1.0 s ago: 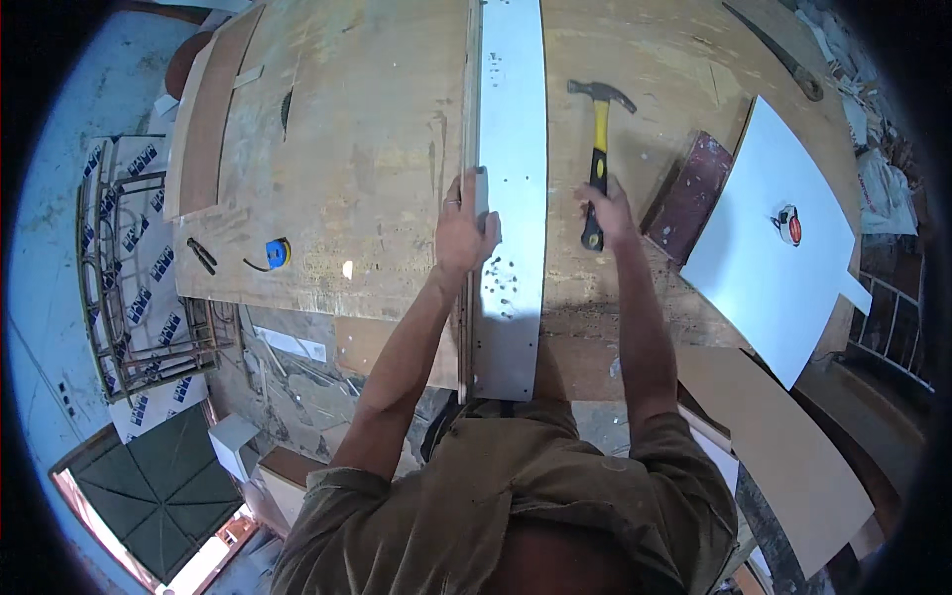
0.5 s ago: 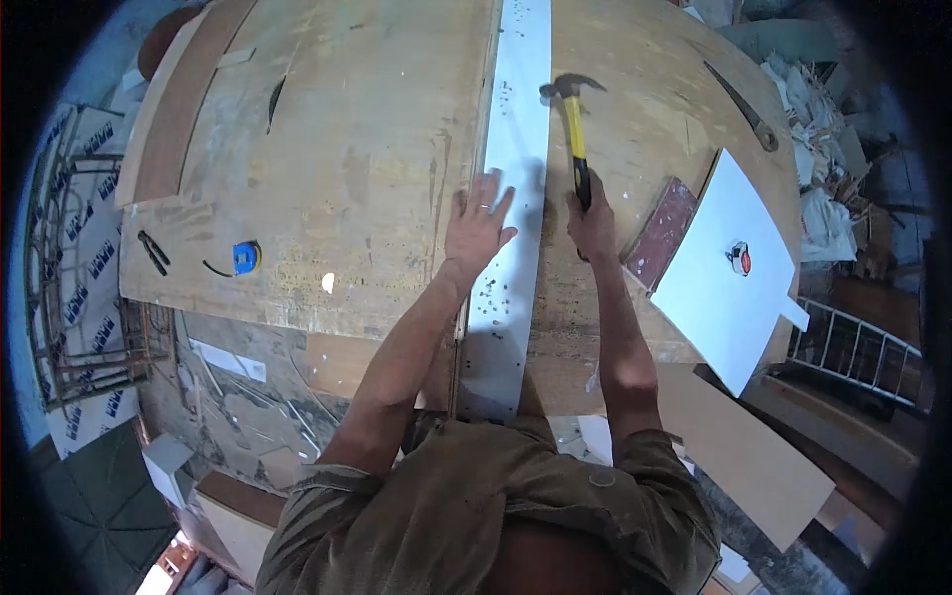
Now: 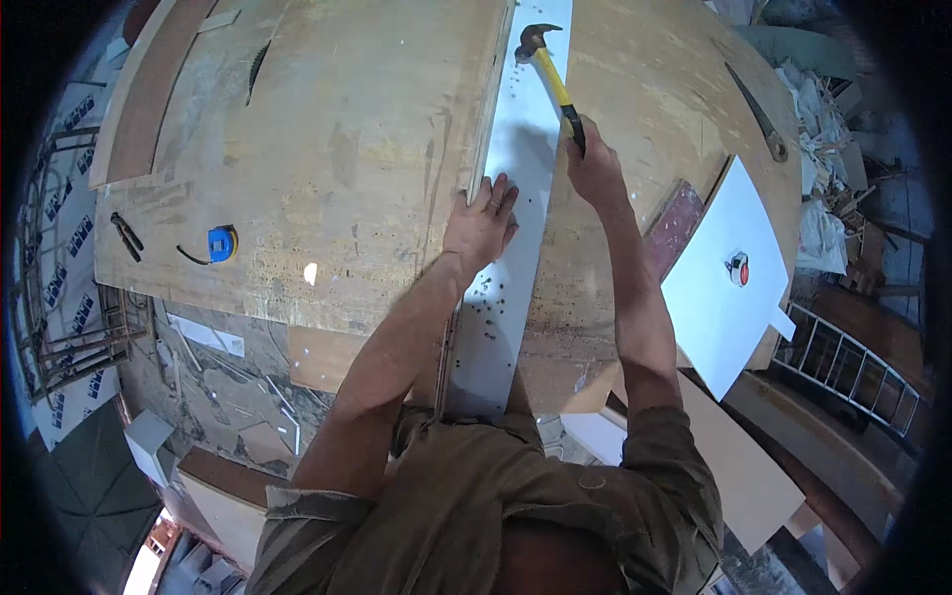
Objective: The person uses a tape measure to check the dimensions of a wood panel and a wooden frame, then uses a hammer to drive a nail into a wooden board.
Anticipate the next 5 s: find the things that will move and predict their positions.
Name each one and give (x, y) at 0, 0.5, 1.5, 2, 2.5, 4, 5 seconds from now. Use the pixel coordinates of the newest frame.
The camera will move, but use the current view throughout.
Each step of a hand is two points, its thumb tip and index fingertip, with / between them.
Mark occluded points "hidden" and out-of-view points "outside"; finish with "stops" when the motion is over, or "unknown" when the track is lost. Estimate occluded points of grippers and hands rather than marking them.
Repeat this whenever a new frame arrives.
claw hammer with yellow and black handle: (556, 85) (576, 74) (551, 89) (540, 195) (598, 374) outside (639, 198)
left hand: (513, 223)/(512, 185) (510, 222)/(509, 186) (510, 214)/(510, 178) (476, 226)/(474, 186) (465, 324)/(445, 277) (531, 172)/(519, 133) (447, 360)/(428, 333)
right hand: (570, 133)/(578, 111) (574, 134)/(586, 117) (571, 125)/(580, 122) (540, 246)/(551, 233) (546, 373)/(551, 366) outside (614, 270)/(614, 258)

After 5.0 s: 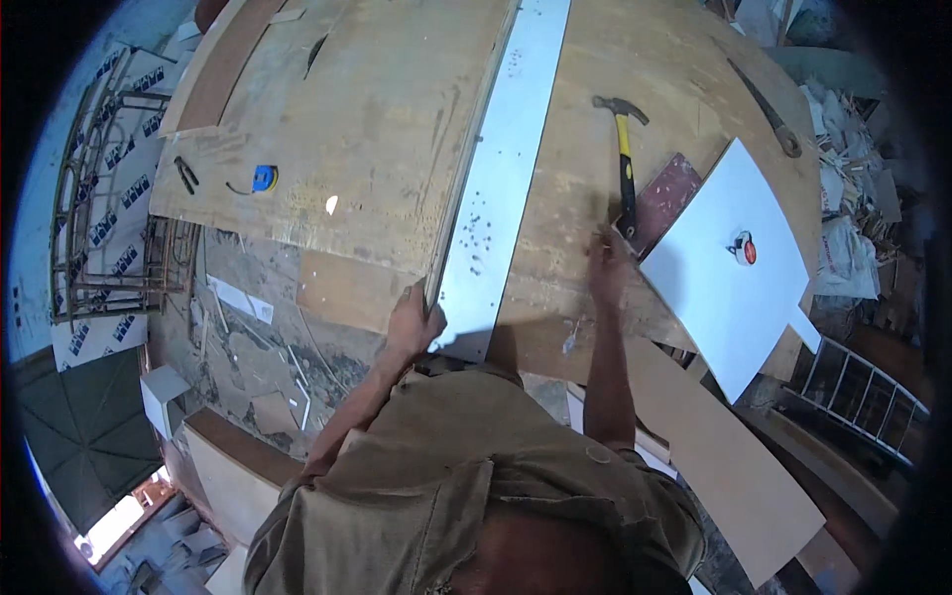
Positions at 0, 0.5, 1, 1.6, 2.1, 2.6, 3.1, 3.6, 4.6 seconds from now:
blue tape measure: (265, 178) (265, 178) (265, 178) (265, 178) (265, 178) (265, 178) (292, 179) (471, 323) hidden
left hand: (436, 303)/(423, 276) (381, 283)/(381, 270) (334, 424)/(337, 425) (335, 346)/(338, 342) (319, 284)/(325, 286) (282, 227)/(269, 216) (315, 181)/(301, 154) (451, 334)/(475, 289) (333, 380)/(335, 381)
right hand: (603, 231)/(604, 221) (535, 261)/(537, 254) (465, 286)/(469, 274) (544, 305)/(547, 298) (624, 336)/(628, 344) (600, 356)/(616, 355) (489, 376)/(509, 375) (493, 307)/(501, 291) (285, 265)/(281, 246)

